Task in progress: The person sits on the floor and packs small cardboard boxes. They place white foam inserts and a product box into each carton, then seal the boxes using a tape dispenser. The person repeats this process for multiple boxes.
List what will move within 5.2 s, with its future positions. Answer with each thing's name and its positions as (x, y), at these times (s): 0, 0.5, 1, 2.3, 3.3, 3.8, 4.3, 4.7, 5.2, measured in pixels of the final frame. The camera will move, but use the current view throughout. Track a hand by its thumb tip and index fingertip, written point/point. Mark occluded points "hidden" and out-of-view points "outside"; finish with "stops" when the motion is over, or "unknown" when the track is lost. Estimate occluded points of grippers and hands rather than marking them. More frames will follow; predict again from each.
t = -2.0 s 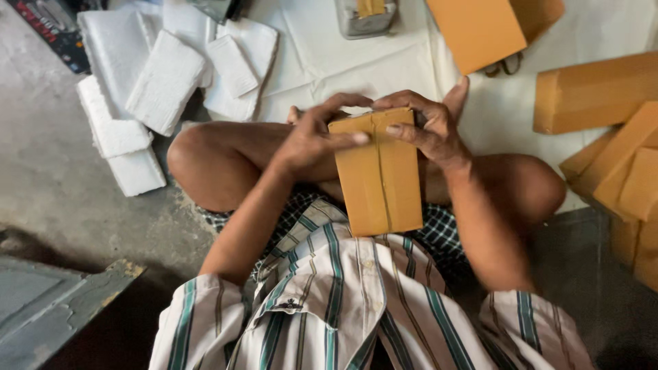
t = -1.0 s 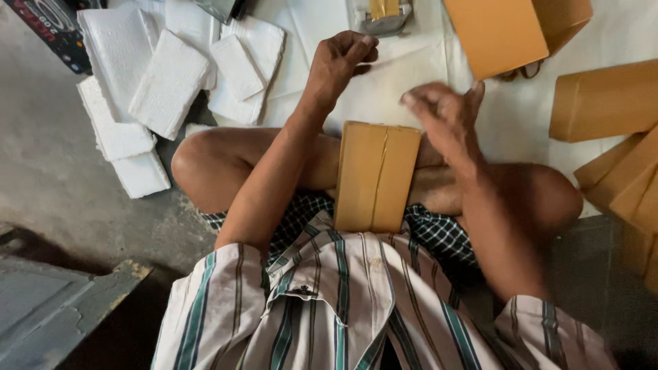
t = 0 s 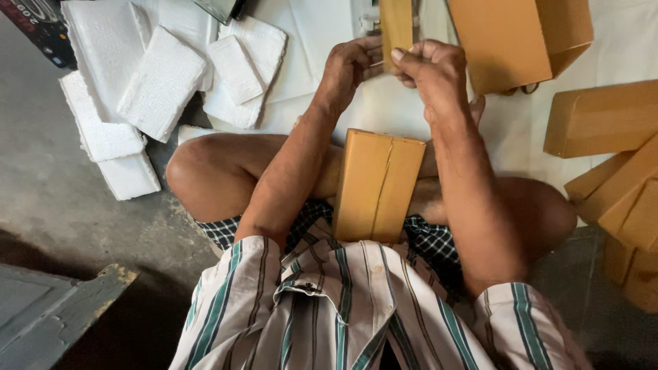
taped brown cardboard box: (377, 186) (377, 186) (377, 186) (395, 172) (405, 197) (411, 204) (397, 202) (382, 206) (394, 181)
strip of brown tape: (397, 39) (391, 48) (389, 71) (396, 108) (413, 164) (416, 181) hidden hidden hidden
left hand: (362, 57)/(388, 43) (390, 32)/(392, 44) (393, 52)/(380, 69) (396, 118)/(359, 83) (393, 158)/(386, 152) (381, 172)/(383, 165) (394, 182)/(379, 143) (415, 206)/(416, 158) (346, 117)/(361, 140)
right hand: (398, 50)/(404, 60) (390, 65)/(396, 64) (392, 82)/(396, 81) (407, 118)/(425, 78) (420, 172)/(435, 167) (471, 186)/(446, 174) (391, 217)/(413, 176) (374, 221)/(402, 170) (440, 153)/(434, 147)

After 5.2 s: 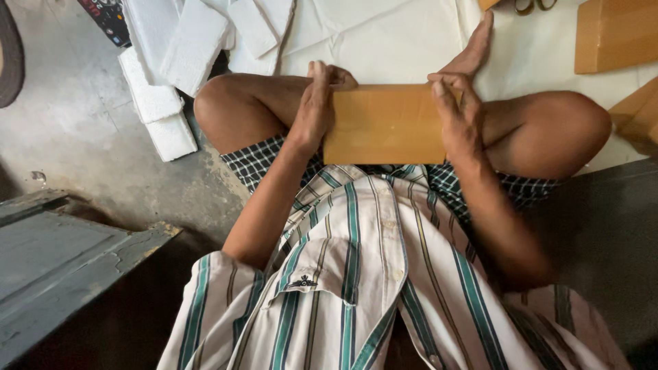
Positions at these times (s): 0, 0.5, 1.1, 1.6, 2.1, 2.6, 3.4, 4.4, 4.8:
taped brown cardboard box: (386, 124) (391, 116) (391, 109) (394, 106) (393, 113) (397, 122) outside outside outside
brown cardboard carton: (487, 4) (487, 4) (487, 4) (487, 4) (487, 4) (487, 4) (487, 4) (376, 28) (381, 31)
left hand: (325, 61)/(350, 87) (336, 63)/(361, 81) (348, 72)/(341, 69) (343, 71)/(340, 69) (343, 74)/(341, 77) (336, 49)/(347, 50) (381, 104)/(359, 107) (385, 97)/(366, 101) (387, 95)/(369, 94)
right hand: (436, 89)/(432, 84) (438, 70)/(431, 79) (444, 67)/(434, 77) (431, 69)/(435, 79) (433, 69)/(436, 78) (461, 83)/(465, 81) outside/(649, 50) (447, 63)/(447, 62) (429, 65)/(431, 63)

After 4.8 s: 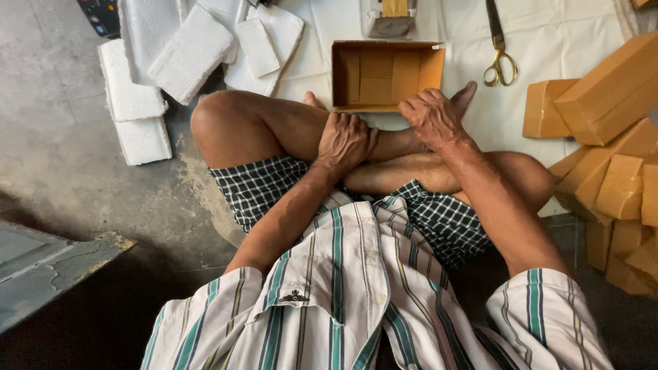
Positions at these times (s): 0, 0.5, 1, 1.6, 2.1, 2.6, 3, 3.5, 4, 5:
brown cardboard carton: (387, 76) (411, 72) (410, 85) (400, 78) (390, 79) (388, 85) (399, 83) (402, 85) (399, 88) (399, 91)
thick white foam slab: (190, 54) (190, 54) (190, 54) (190, 54) (190, 54) (190, 54) (190, 54) (225, 48) (197, 50) (193, 60)
small white foam piece: (257, 47) (257, 47) (257, 47) (257, 47) (257, 47) (257, 47) (257, 47) (257, 47) (257, 47) (189, 31)
left hand: (376, 130)/(359, 127) (366, 128)/(355, 123) (352, 63)/(352, 62) (354, 63)/(356, 72) (363, 80)/(345, 89) (336, 60)/(317, 64) (149, 23)/(148, 17) (214, 18)/(213, 19) (256, 98)/(251, 62) (211, 67)/(216, 74)
right hand: (412, 114)/(415, 112) (440, 115)/(438, 116) (436, 125)/(434, 123) (428, 119)/(431, 118) (382, 104)/(386, 104) (367, 109)/(371, 103) (370, 110)/(374, 104) (366, 112)/(371, 101) (363, 111)/(371, 104) (368, 113)/(374, 105)

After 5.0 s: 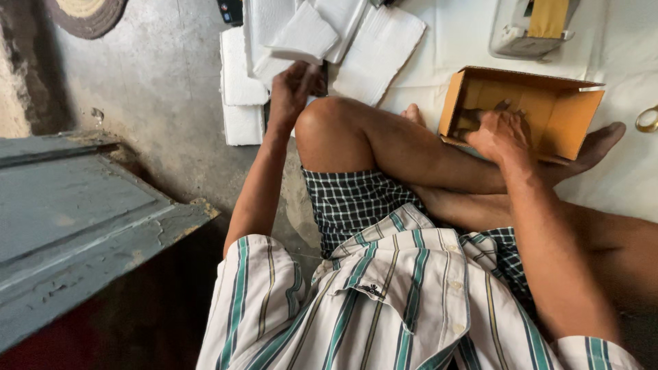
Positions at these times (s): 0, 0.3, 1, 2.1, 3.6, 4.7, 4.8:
brown cardboard carton: (519, 115) (521, 110) (517, 104) (516, 104) (511, 127) (502, 112) (504, 107)
small white foam piece: (305, 34) (268, 76) hidden hidden (390, 50) stops
rectangular white foam insert: (244, 124) (244, 124) (245, 127) (277, 172) (524, 99) (502, 104) (498, 102)
left hand: (317, 68)/(321, 75) (296, 90)/(287, 100) (245, 132)/(231, 130) (283, 197)/(278, 190) (478, 98)/(498, 76) (473, 132)/(467, 121) (476, 130)/(471, 121)
right hand: (472, 133)/(481, 124) (467, 131)/(481, 119) (468, 126)/(481, 117) (462, 123)/(480, 114) (460, 133)/(477, 123) (464, 162)/(496, 135) (461, 166)/(494, 120)

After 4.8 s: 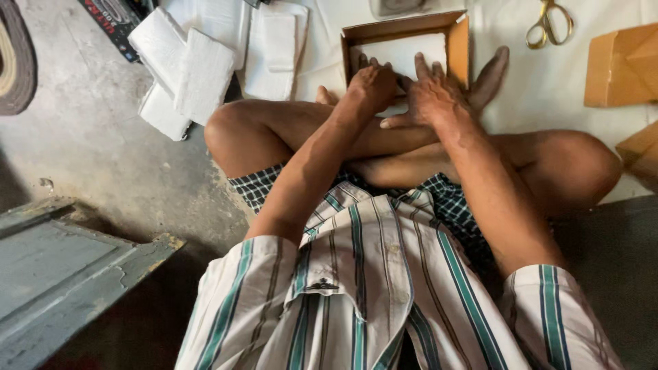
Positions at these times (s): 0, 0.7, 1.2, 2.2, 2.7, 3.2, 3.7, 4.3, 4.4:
brown cardboard carton: (405, 60) (410, 49) (413, 62) (397, 55) (392, 58) (383, 56) (379, 54) (373, 54) (372, 53)
rectangular white foam insert: (401, 57) (400, 51) (397, 67) (358, 50) hidden hidden hidden hidden hidden
black product box: hidden hidden hidden (424, 30) (412, 51) (401, 57) (396, 55) stops
left hand: (394, 89)/(388, 82) (408, 89)/(406, 89) unknown
right hand: (386, 127)/(404, 75) (393, 117)/(409, 65) (395, 116)/(396, 81) (394, 77)/(404, 35) (424, 90)/(421, 76) (448, 57)/(451, 59) (438, 49)/(446, 56) (449, 58)/(448, 45) (440, 54)/(439, 46)

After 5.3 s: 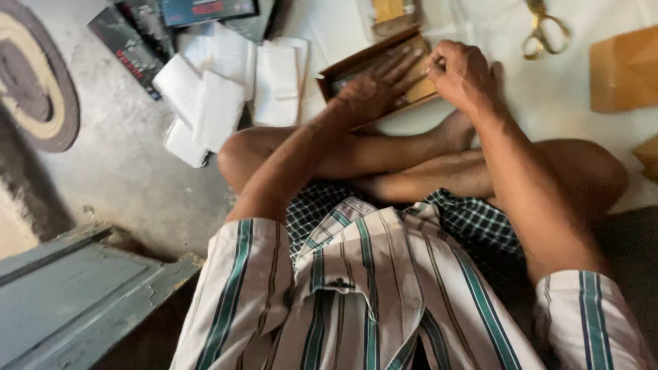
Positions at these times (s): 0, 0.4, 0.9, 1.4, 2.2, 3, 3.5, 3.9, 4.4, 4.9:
brown cardboard carton: (380, 80) (385, 69) (380, 64) (376, 71) (379, 64) (405, 62) (395, 128) (392, 116) (399, 82) (398, 65)
left hand: (396, 88)/(400, 60) (410, 91)/(411, 66) (410, 99)/(410, 76) (406, 99)/(409, 81) (386, 64)/(346, 37) (397, 85)/(370, 51) (392, 125)/(376, 103) (391, 97)/(381, 79) (391, 46)/(390, 42) (387, 27)/(375, 17)
right hand: (426, 71)/(423, 68) (337, 89)/(327, 89) (379, 67)/(358, 73) (387, 73)/(384, 61) (427, 27)/(449, 7) (408, 76)/(452, 37) (399, 109)/(395, 82) (400, 100)/(399, 68) (412, 59)/(417, 24) outside

